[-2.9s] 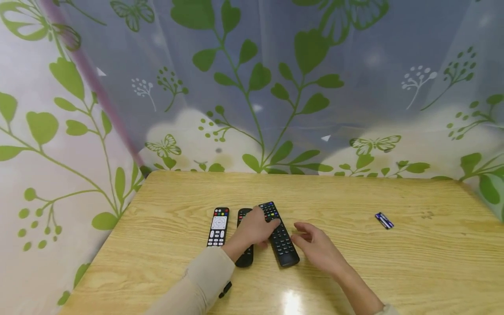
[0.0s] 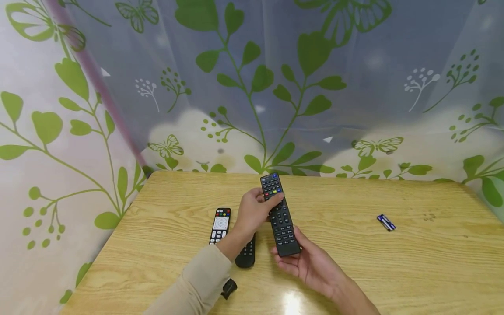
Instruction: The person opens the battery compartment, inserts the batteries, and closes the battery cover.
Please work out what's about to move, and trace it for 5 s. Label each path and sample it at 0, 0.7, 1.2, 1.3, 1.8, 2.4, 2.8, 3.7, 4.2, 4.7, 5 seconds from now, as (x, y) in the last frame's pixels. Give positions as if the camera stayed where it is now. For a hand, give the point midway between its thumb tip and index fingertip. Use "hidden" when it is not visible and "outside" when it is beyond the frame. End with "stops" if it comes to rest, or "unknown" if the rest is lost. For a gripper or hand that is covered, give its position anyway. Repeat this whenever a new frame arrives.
long black remote control: (280, 214) (279, 213) (276, 217) (276, 218) (275, 219) (272, 220) (271, 222) (272, 226) stops
right hand: (286, 224) (283, 229) (279, 233) (279, 233) (279, 234) (279, 232) (275, 236) (277, 239) (280, 237) stops

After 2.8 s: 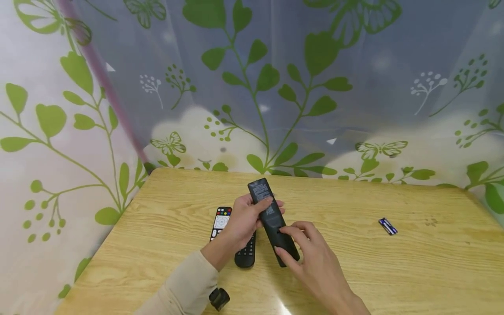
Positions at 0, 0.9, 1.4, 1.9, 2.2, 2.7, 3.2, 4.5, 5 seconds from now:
black battery cover: (284, 247) (285, 250) (288, 250) (288, 249) (289, 248) (326, 228) (423, 226) hidden (427, 249)
right hand: (277, 237) (278, 239) (282, 238) (283, 240) (284, 238) (319, 220) (413, 217) unknown

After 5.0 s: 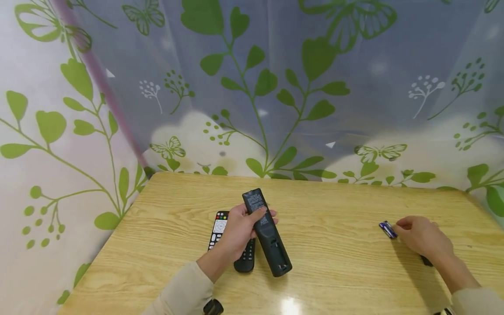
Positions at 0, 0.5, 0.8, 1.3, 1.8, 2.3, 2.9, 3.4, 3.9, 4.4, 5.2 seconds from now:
long black remote control: (267, 232) (266, 235) (267, 236) (270, 236) (272, 236) (272, 237) (270, 238) (269, 239) (270, 240) (271, 246) (273, 247)
blue and silver battery: (391, 228) (387, 228) (388, 227) (377, 226) (352, 237) (312, 258) (290, 265) (286, 265) (286, 266) (287, 274) (287, 273)
left hand: (264, 203) (263, 205) (264, 206) (267, 206) (269, 207) (269, 208) (270, 209) (269, 210) (268, 209) (272, 214) (274, 213)
right hand: (387, 222) (380, 225) (381, 225) (369, 225) (345, 237) (307, 255) (285, 261) (281, 261) (278, 264) (283, 272) (284, 270)

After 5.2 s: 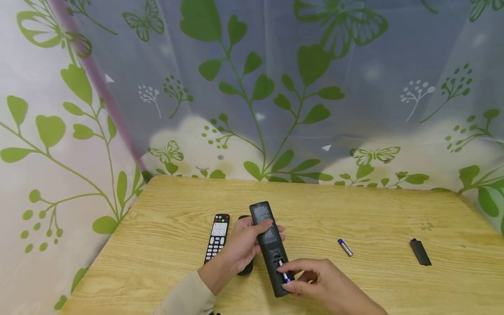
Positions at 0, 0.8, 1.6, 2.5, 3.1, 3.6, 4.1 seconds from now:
blue and silver battery: (284, 272) (285, 269) (281, 262) (281, 264) stops
blue and silver battery: (345, 248) (345, 248) (345, 248) (344, 244) (343, 245) (335, 248) (304, 252)
right hand: (282, 271) (288, 263) (334, 229) (337, 243) (337, 243) (328, 238) (299, 242)

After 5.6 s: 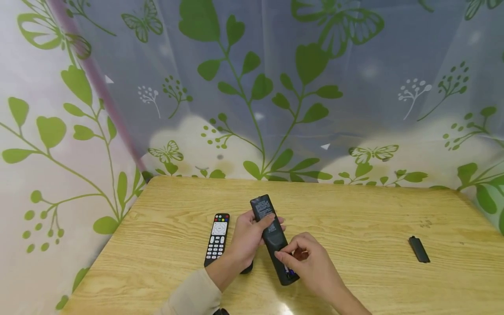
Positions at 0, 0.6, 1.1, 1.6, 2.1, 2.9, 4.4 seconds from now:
right hand: (279, 250) (277, 243) (275, 252) (274, 253) (271, 255) (320, 234) (402, 232)

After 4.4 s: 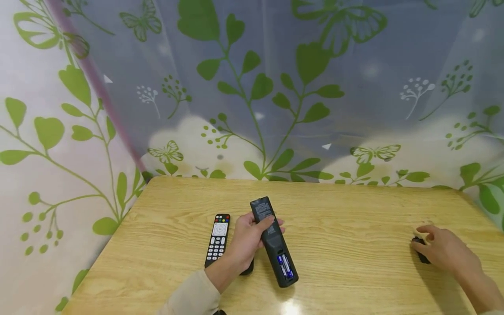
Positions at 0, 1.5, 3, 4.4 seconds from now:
black battery cover: (421, 250) (317, 251) (289, 267) (291, 268)
right hand: (403, 233) (307, 236) (280, 259) (284, 249)

